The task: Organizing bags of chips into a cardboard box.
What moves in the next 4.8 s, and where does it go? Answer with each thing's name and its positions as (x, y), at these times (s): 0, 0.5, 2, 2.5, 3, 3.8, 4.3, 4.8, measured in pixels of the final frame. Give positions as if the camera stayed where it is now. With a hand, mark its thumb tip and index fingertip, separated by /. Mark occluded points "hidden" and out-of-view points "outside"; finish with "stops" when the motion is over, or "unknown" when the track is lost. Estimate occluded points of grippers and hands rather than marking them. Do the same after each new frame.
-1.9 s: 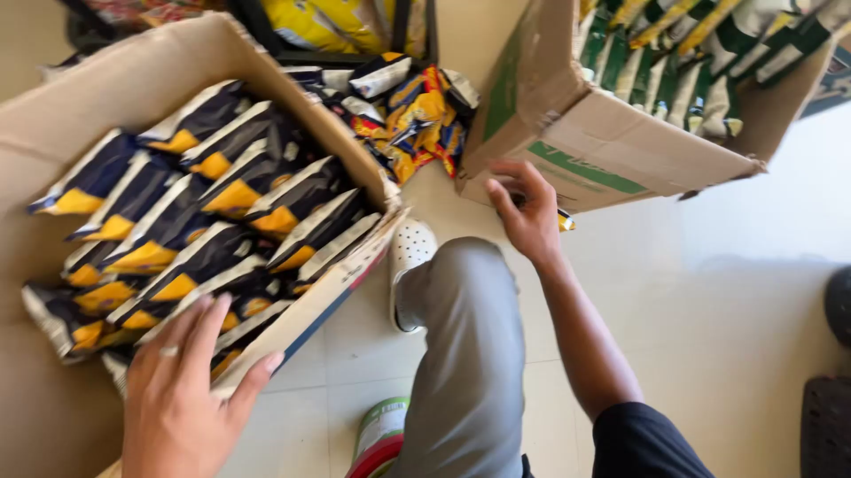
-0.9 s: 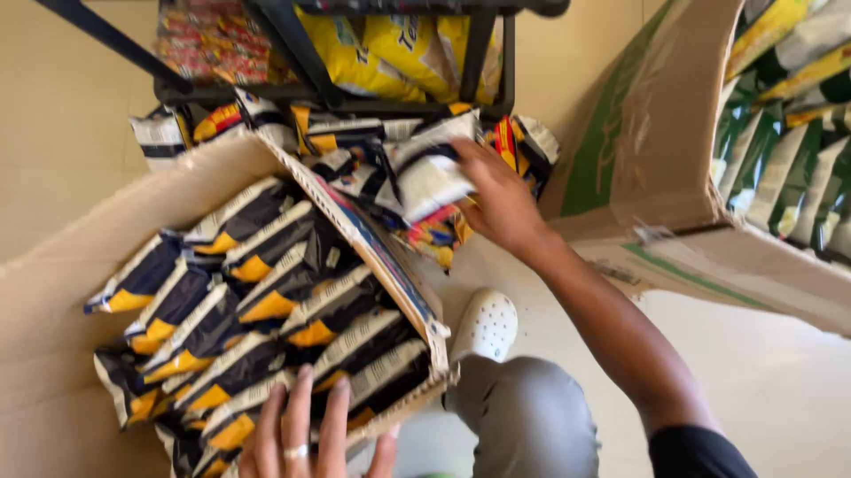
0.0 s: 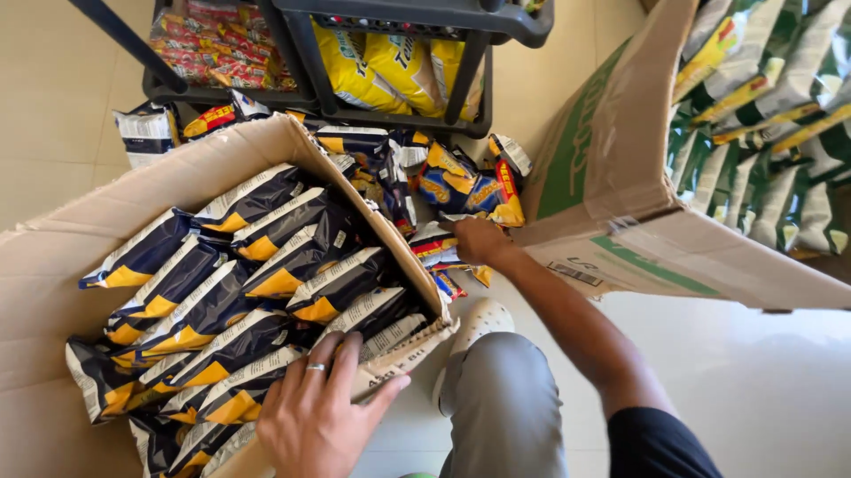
left hand: (403, 373)/(350, 338) (396, 380)/(338, 393) (471, 377)/(454, 367) unknown
right hand: (462, 243)/(439, 222) (524, 157)/(518, 126) (435, 194)/(447, 157) (425, 270)/(426, 252) (427, 293)/(424, 295) (445, 298)/(430, 289) (460, 272)/(456, 268) (519, 254)/(522, 245)

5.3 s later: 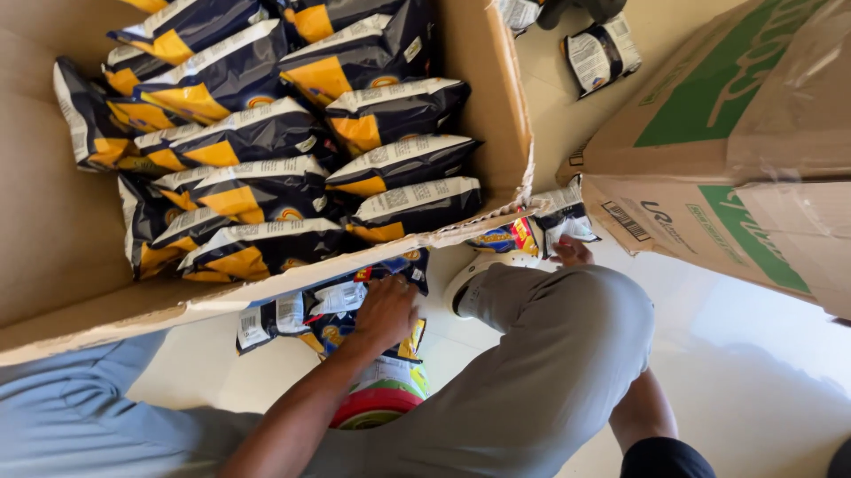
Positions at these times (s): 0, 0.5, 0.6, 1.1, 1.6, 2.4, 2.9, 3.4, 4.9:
navy and yellow chip bag: (505, 239) (473, 253) (485, 257) hidden hidden (582, 232) (562, 359) (320, 191) (15, 84)
navy chip bag with silver back: hidden hidden hidden (405, 326) (401, 352) stops
left hand: (413, 310)/(408, 294) (435, 352)/(426, 319) (421, 333)/(416, 291) (443, 278)/(427, 268) (444, 266)/(433, 263) (551, 392)/(562, 376) outside/(465, 316) (145, 392)/(149, 255) outside
right hand: (569, 233)/(568, 222) (521, 266)/(510, 251) (513, 268)/(504, 261) (503, 255)/(494, 260) (495, 242)/(479, 252) (627, 232)/(611, 214) (651, 447)/(635, 350) (335, 352)/(337, 226) outside

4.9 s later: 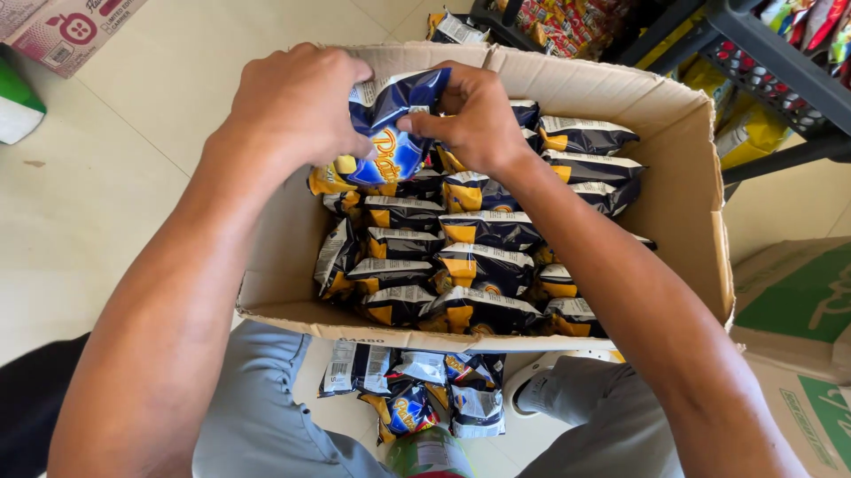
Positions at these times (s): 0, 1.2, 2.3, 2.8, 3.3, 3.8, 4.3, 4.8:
navy and yellow chip bag: (383, 133) (397, 132) (399, 116) (394, 118) (398, 120) (405, 131) (397, 281) (397, 281)
navy and yellow chip bag: (420, 366) (420, 366) (420, 366) (420, 366) (420, 366) (420, 366) (420, 366) (424, 324)
left hand: (362, 154)/(368, 79) (371, 124)/(377, 126) (422, 151)/(408, 157) (418, 154)/(399, 157) (426, 166)/(402, 163) (425, 170)/(409, 159) (448, 462)/(447, 401) (438, 364)/(430, 351)
right hand: (406, 125)/(411, 95) (413, 140)/(422, 105) (432, 110)/(433, 96) (434, 110)/(436, 99) (437, 115)/(442, 97) (448, 114)/(456, 91) (503, 441)/(477, 428) (459, 362)/(466, 354)

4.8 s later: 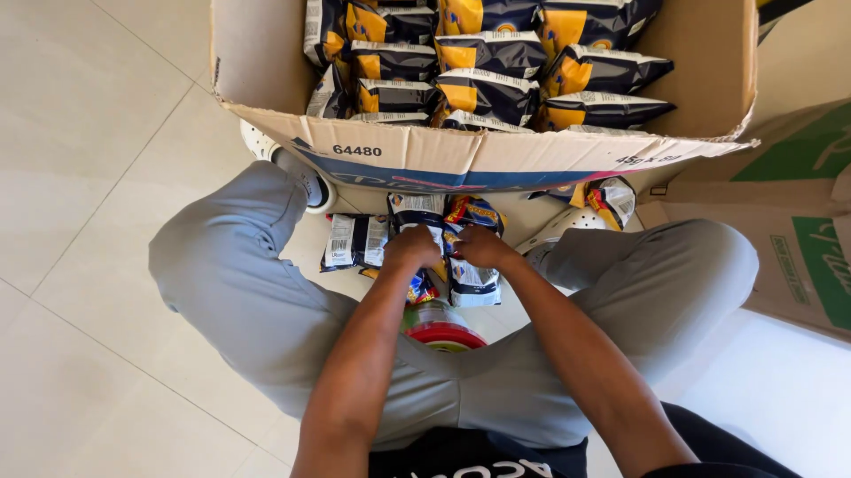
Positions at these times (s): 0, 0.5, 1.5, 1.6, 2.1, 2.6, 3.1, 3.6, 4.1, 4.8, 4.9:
navy and yellow chip bag: (418, 219) (423, 232) (423, 236) (422, 235) (428, 236) (462, 261) (440, 267) (432, 223) (448, 107) outside outside
left hand: (433, 253)/(424, 244) (412, 232)/(404, 227) (423, 238)/(424, 241) (422, 237)/(423, 241) (402, 228)/(408, 233) (429, 211)/(446, 216) (415, 329)/(422, 214) (402, 274)/(388, 166) (380, 155)/(365, 79) outside outside
right hand: (454, 255)/(461, 250) (434, 243)/(440, 221) (415, 266)/(439, 211) (417, 263)/(441, 210) (431, 256)/(441, 212) (494, 274)/(474, 216) (510, 316)/(479, 207) (475, 291)/(479, 183) (444, 190)/(464, 29) outside outside

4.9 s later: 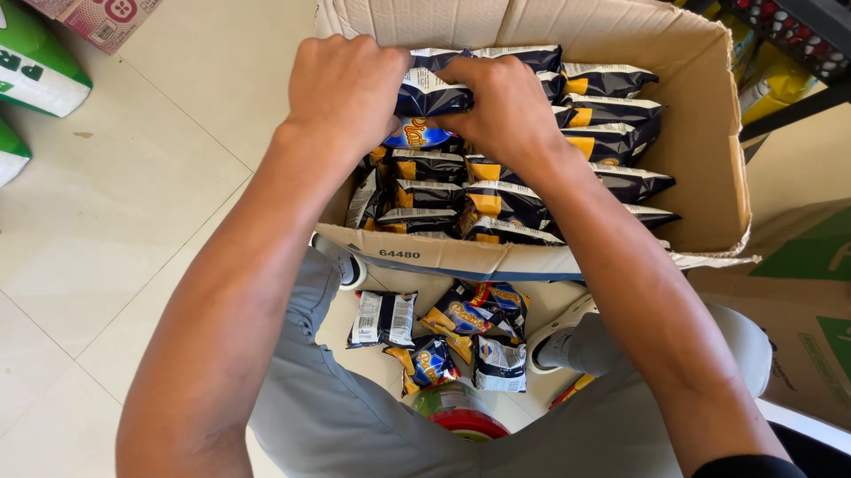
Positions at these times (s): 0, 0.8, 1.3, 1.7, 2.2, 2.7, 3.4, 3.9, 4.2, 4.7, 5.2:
navy and yellow chip bag: (425, 109) (425, 120) (423, 125) (422, 125) (423, 127) (416, 125) (409, 108) (446, 115) (447, 130) (420, 141) (420, 141)
left hand: (384, 119)/(382, 87) (390, 107)/(391, 103) (388, 112)/(389, 111) (388, 116)/(388, 114) (380, 113)/(384, 116) (367, 111)/(370, 111) (438, 154)/(426, 140) (450, 124)/(441, 107) unknown
right hand: (435, 122)/(443, 73) (445, 135)/(451, 94) (444, 137)/(449, 97) (447, 138)/(455, 109) (449, 137)/(459, 109) (445, 132)/(451, 102) (452, 131)/(441, 94) unknown

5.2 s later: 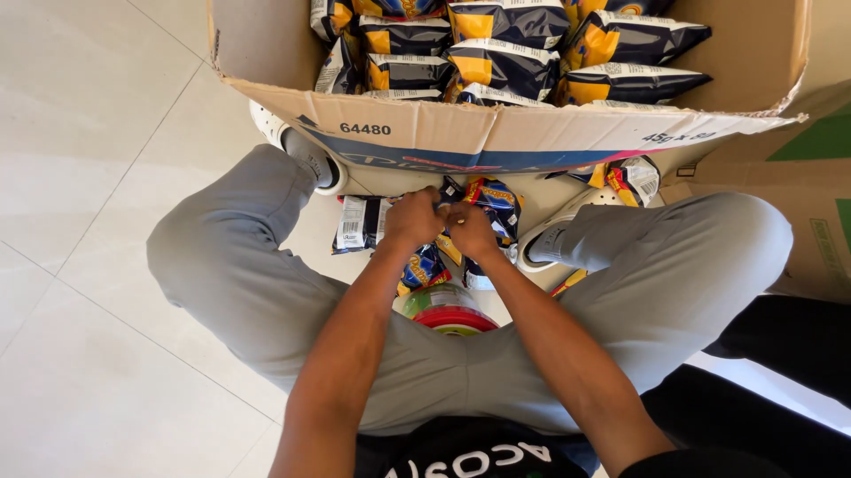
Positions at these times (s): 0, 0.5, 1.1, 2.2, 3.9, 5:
navy and yellow chip bag: (449, 219) (451, 224) (451, 252) (435, 232) outside (405, 11)
left hand: (446, 209)/(438, 201) (439, 215)/(419, 199) (452, 233)/(443, 220) (421, 244)/(420, 219) outside outside
right hand: (448, 214)/(448, 212) (458, 226)/(463, 221) (456, 243)/(457, 238) (436, 237)/(452, 192) outside (442, 22)/outside

